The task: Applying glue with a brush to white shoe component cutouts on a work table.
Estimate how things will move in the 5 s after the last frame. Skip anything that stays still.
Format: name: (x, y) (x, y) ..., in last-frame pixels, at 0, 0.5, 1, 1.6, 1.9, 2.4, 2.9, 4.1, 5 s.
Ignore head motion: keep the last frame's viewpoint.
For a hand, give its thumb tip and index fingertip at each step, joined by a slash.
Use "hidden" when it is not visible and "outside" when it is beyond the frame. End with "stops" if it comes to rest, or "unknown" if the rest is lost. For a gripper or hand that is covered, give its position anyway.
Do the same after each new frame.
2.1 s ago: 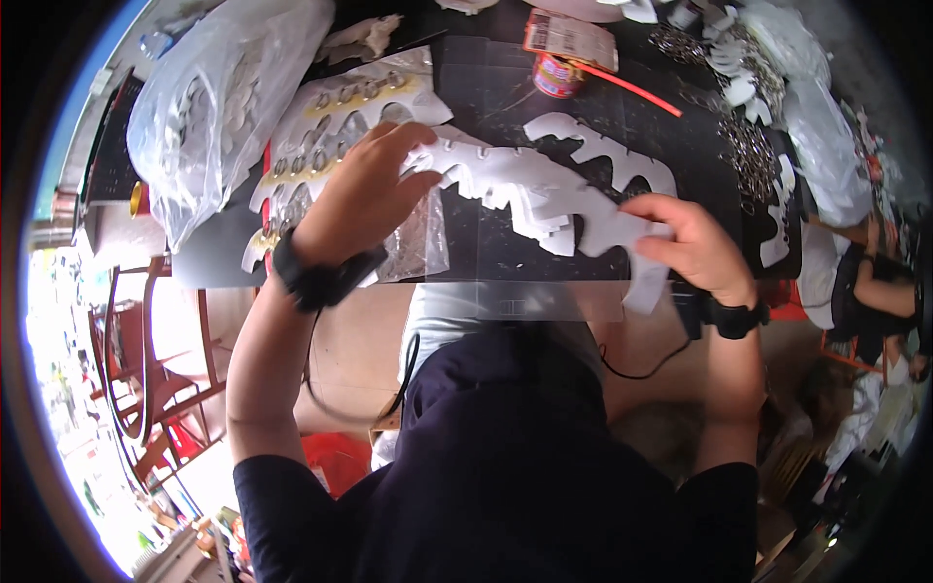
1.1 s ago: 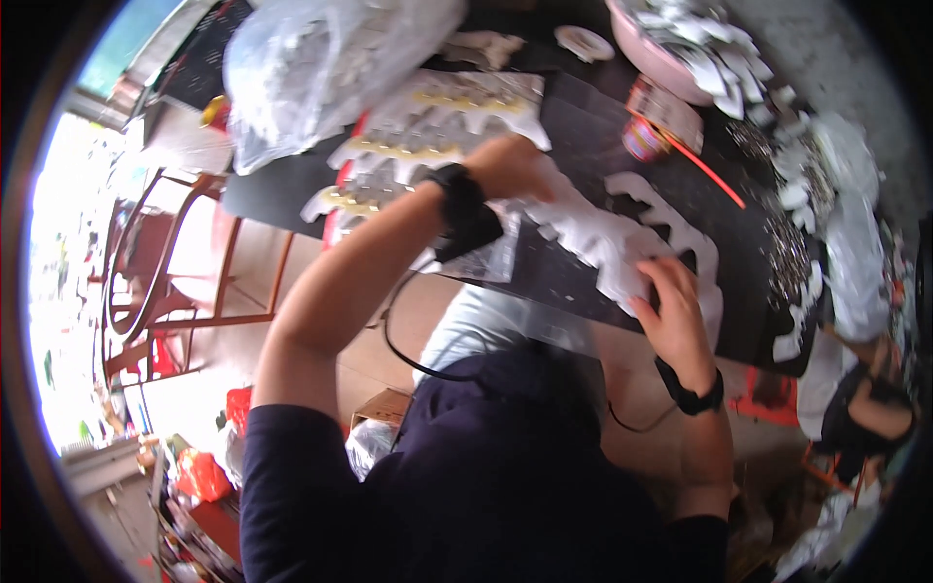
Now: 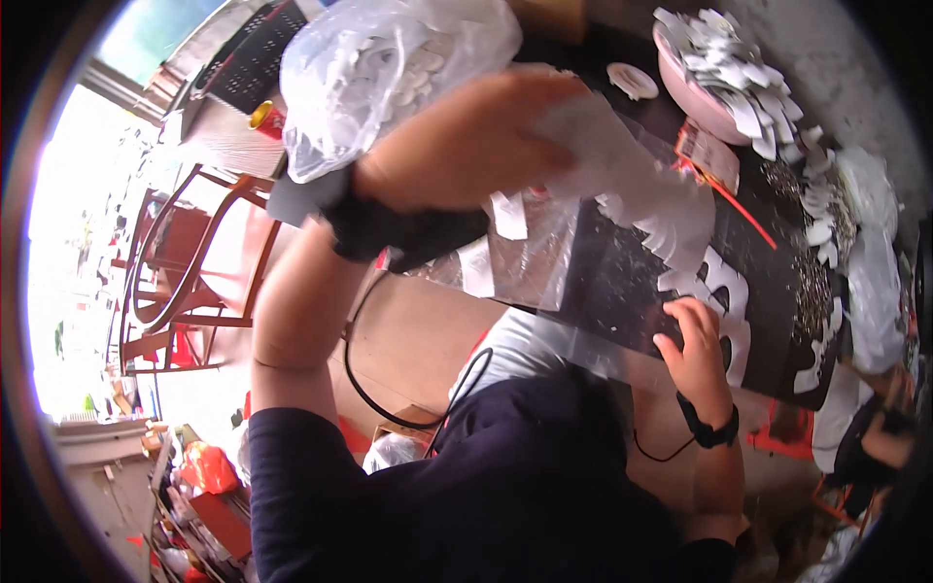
stack of white cutouts: (641, 182) (363, 72) (343, 86) stops
white shoe cutout: (697, 289) (697, 287) (697, 294) (674, 308) stops
white shoe cutout: (729, 284) (729, 284) (729, 284) (725, 256) (704, 263) (683, 272) stops
red-handled glue brush: (736, 207) (736, 207) (736, 207) (736, 207) (736, 207) (732, 205) (756, 182) (773, 197) (702, 268)
left hand: (563, 165)/(585, 103) (309, 84)/(312, 79) (571, 363)/(603, 324) (639, 259)/(646, 232) (637, 255)/(641, 235) (683, 269)/(680, 222) (693, 254)/(704, 194) (585, 398)/(613, 360) (640, 357)/(653, 299)
right hand: (662, 339)/(670, 307) (636, 336)/(646, 302) (712, 354)/(736, 321) (716, 335)/(732, 300) (716, 328)/(718, 294) (726, 215)/(726, 199) (774, 166)/(759, 180) (835, 222)/(807, 215) (748, 264)/(724, 270)

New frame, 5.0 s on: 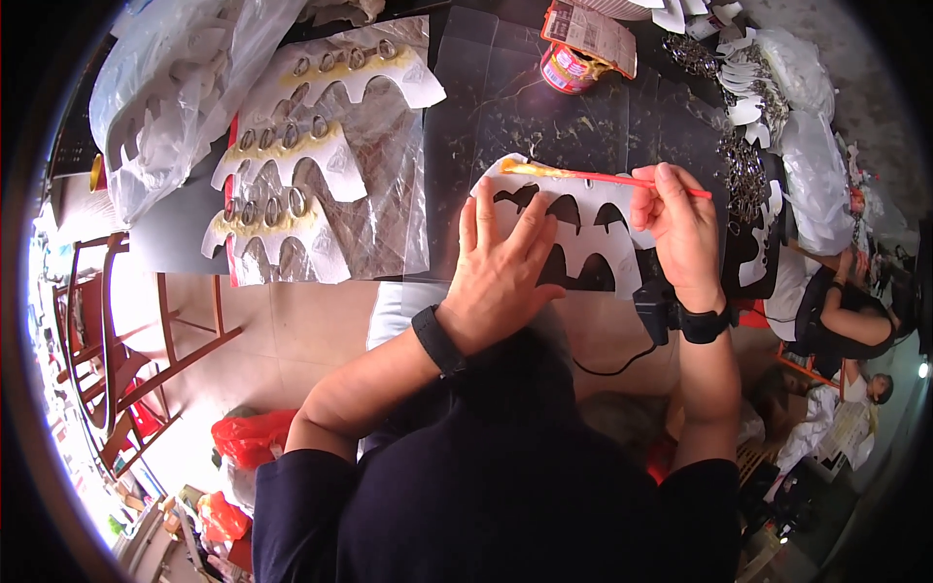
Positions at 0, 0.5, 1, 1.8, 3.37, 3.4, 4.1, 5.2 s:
red-handled glue brush: (606, 178) (661, 206) (689, 216) (695, 223) (686, 219) (684, 223) (702, 232) (683, 224)
right hand: (668, 167)/(638, 176) (723, 197)/(696, 204) (743, 215)/(721, 219) (744, 231)/(724, 229) (731, 228)/(709, 226) (724, 227)/(702, 226) (743, 239)/(721, 235) (723, 227)/(701, 226)

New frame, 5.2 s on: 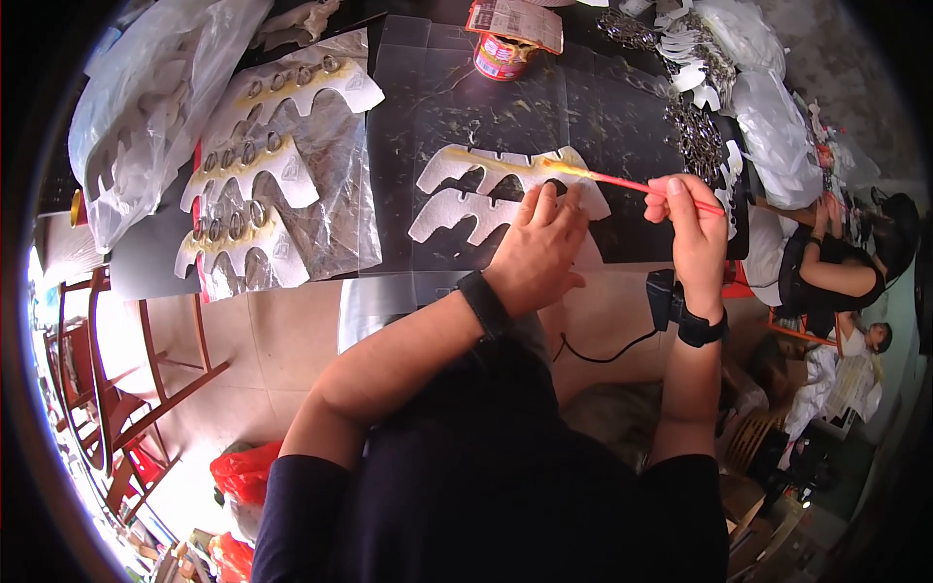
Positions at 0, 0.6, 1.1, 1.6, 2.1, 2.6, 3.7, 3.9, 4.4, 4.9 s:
red-handled glue brush: (633, 185) (643, 181) (638, 188) (614, 190) (613, 177) (612, 173) (599, 184) (614, 181) (615, 176) (627, 182)
right hand: (674, 181)/(653, 185) (677, 176)/(657, 181) (685, 176)/(660, 183) (655, 180)/(633, 185) (654, 171)/(633, 174) (656, 165)/(634, 171) (640, 176)/(622, 183) (652, 172)/(632, 180) (654, 164)/(634, 172) (687, 180)/(659, 183)

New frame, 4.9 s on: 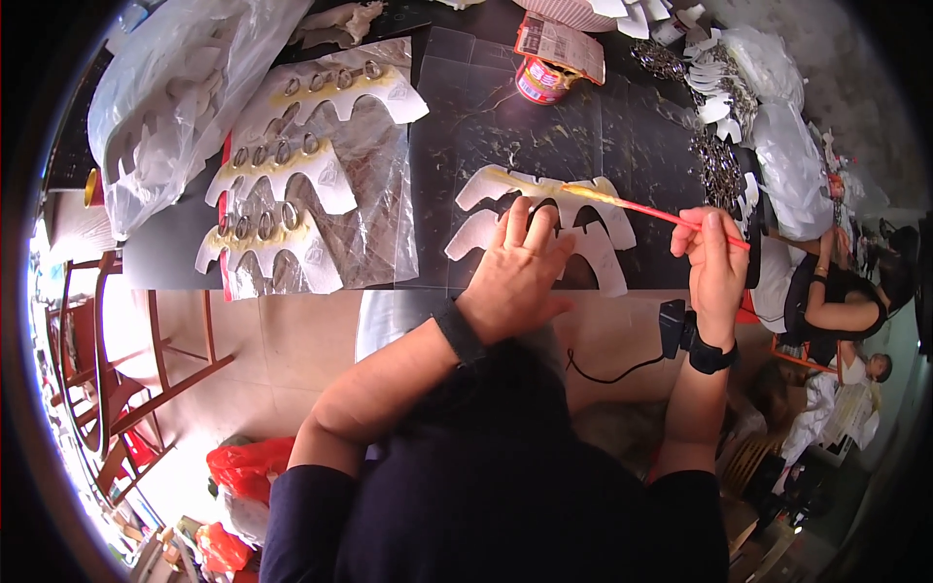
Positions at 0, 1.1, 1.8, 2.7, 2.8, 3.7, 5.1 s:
red-handled glue brush: (656, 213) (656, 216) (660, 215) (650, 207) (642, 207) (619, 190) (624, 188)
left hand: (564, 298)/(579, 234) (338, 34)/(389, 4) (359, 43)/(397, 16) (393, 439)/(404, 393) (455, 390)/(469, 337) (535, 291)/(538, 226) (533, 294)/(540, 232)
right hand: (711, 215)/(685, 215) (712, 221)/(687, 222) (717, 225)/(693, 223) (705, 213)/(679, 209) (697, 211)/(672, 207) (664, 185)/(642, 190) (664, 186)/(642, 188)

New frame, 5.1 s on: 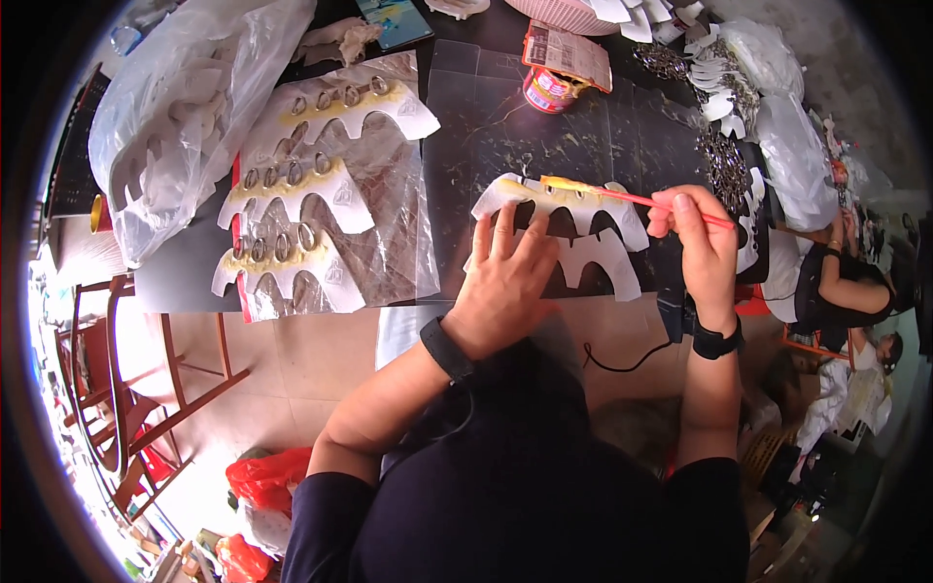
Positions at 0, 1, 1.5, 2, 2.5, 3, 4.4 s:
red-handled glue brush: (639, 200) (628, 202) (641, 201) (644, 203) (644, 207) (645, 211) (608, 195)
right hand: (677, 197)/(656, 199) (665, 193)/(645, 201) (674, 189)/(654, 199) (675, 192)/(656, 200) (674, 196)/(656, 205) (677, 204)/(659, 212) (647, 180)/(625, 189)

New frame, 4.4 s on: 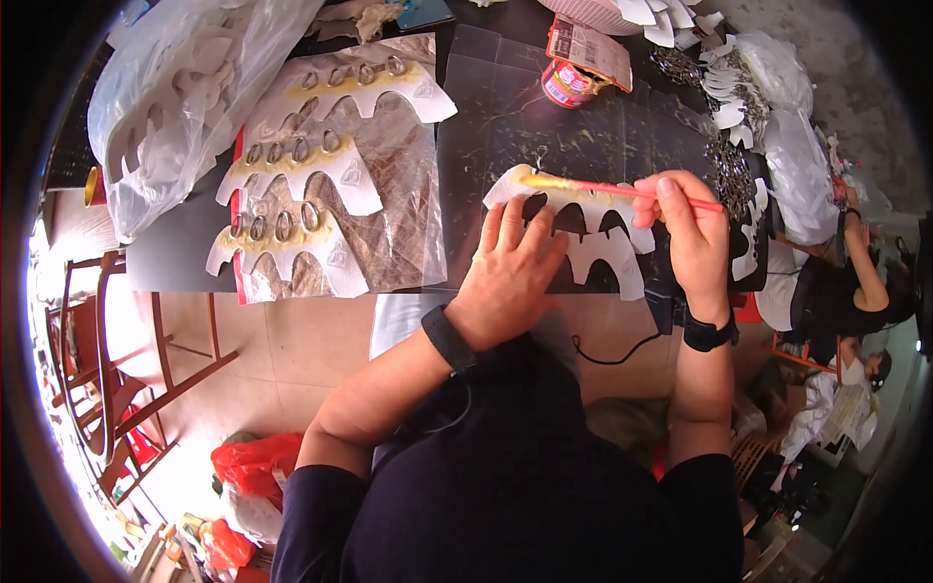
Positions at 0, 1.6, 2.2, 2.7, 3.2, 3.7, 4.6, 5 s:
red-handled glue brush: (624, 191) (607, 192) (627, 193) (623, 194) (616, 193) (628, 190) (645, 206) (669, 222)
right hand: (664, 180)/(640, 187) (645, 182)/(624, 189) (664, 181)/(642, 190) (661, 184)/(640, 191) (653, 179)/(632, 186) (662, 181)/(641, 190) (679, 199)/(657, 204) (704, 217)/(682, 223)

